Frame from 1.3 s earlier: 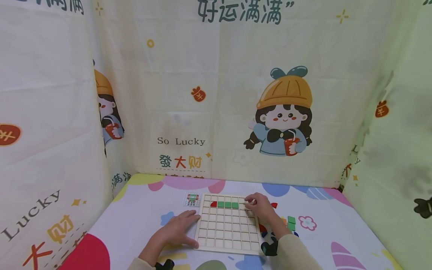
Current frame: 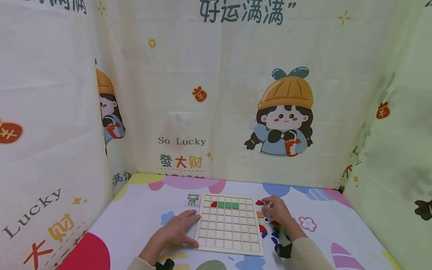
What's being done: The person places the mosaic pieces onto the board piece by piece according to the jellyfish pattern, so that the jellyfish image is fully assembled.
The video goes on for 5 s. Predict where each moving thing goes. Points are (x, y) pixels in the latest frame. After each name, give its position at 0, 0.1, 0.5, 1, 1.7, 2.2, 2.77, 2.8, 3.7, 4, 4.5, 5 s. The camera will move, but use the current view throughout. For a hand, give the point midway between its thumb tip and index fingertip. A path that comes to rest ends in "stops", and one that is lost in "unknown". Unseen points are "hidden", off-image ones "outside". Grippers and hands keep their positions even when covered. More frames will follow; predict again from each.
red quarter-circle mosaic piece: (259, 202) (259, 202) (259, 203) (260, 204) (261, 205) (260, 204) (249, 205) (247, 206) (241, 206) stops
right hand: (263, 207) (261, 207) (258, 206) (258, 210) (260, 209) (259, 209) (246, 210) (246, 210) (242, 209) (245, 208) (254, 210) (260, 217)

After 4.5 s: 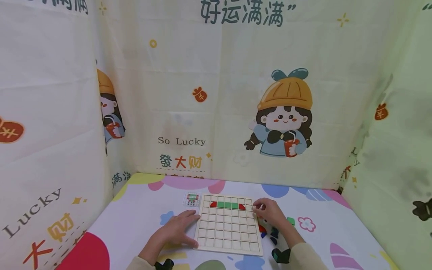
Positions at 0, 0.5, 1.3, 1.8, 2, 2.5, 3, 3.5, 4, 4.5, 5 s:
white eye mosaic tile: (266, 220) (266, 220) (266, 220) (267, 220) (265, 219) (253, 214) (243, 214) (237, 213) stops
right hand: (253, 210) (259, 217) (266, 224) (266, 225) (264, 223) (253, 220) (243, 219) (236, 218) (235, 216) (235, 216) (245, 215)

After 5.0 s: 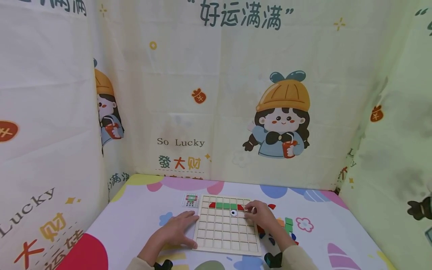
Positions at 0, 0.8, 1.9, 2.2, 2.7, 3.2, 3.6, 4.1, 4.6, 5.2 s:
orange square mosaic tile: (258, 215) (258, 215) (259, 216) (255, 216) (246, 215) (242, 214) stops
right hand: (244, 215) (267, 220) (259, 220) (255, 219) (246, 219) (242, 217) (242, 217) (245, 216) (262, 217) (277, 222)

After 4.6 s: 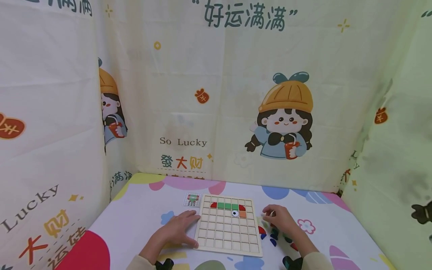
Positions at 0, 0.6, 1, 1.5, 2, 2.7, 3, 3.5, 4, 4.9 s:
white eye mosaic tile: hidden (274, 219) (273, 218) (267, 219) (266, 220) (260, 217) (251, 216) (239, 214) (229, 214) (223, 213)
right hand: (263, 218) (278, 223) (274, 222) (265, 222) (266, 224) (259, 222) (250, 219) (238, 218) (227, 218) (222, 216)

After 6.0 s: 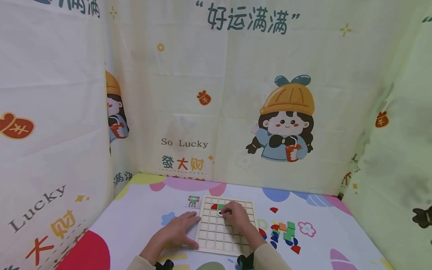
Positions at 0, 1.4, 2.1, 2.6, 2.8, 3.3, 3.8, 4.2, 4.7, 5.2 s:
orange square mosaic tile: (283, 227) hidden hidden (282, 227) (282, 227) (275, 223) (259, 219) (246, 218) (232, 216) (224, 213)
right hand: (221, 217) (253, 220) (278, 226) (284, 231) (284, 232) (276, 228) (259, 224) (246, 221) (232, 219) (225, 217)

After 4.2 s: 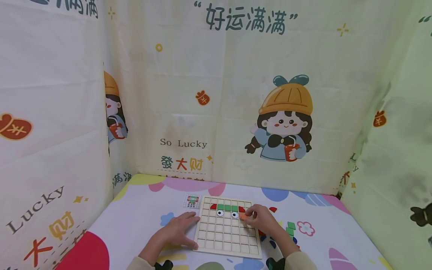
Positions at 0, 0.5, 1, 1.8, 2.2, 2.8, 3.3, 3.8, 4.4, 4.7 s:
orange square mosaic tile: (245, 218) (231, 215) (223, 213) (216, 212) stops
right hand: (245, 221) (231, 219) (224, 217) (215, 216) (212, 216) (212, 217) (217, 216) (238, 215) (266, 225) (273, 229)

